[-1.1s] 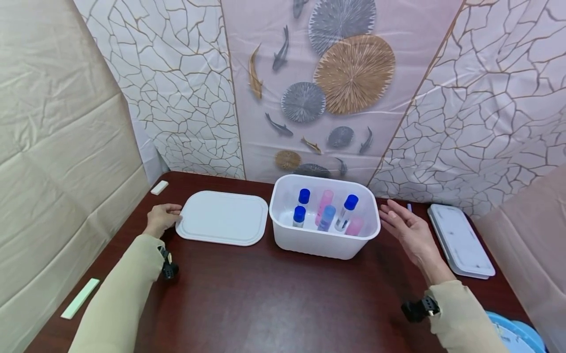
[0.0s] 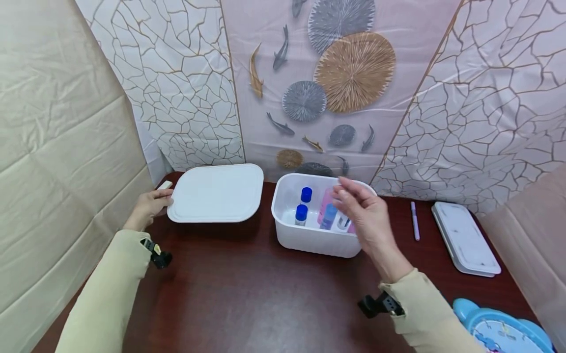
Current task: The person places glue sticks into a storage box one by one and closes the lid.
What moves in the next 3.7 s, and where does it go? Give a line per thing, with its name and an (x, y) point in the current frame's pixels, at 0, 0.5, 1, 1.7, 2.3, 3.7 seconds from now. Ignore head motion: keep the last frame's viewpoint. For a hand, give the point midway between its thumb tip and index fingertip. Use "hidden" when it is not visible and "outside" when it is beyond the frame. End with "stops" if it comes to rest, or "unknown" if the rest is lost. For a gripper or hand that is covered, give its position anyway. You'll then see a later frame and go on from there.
white plastic box lid: (216, 193) (220, 183) (235, 186) (276, 171) (317, 181) (328, 202)
left hand: (184, 196) (185, 185) (192, 179) (217, 167) (258, 169) (283, 196)
right hand: (344, 184) (290, 195) (292, 197) (346, 188) (385, 181) (385, 202)

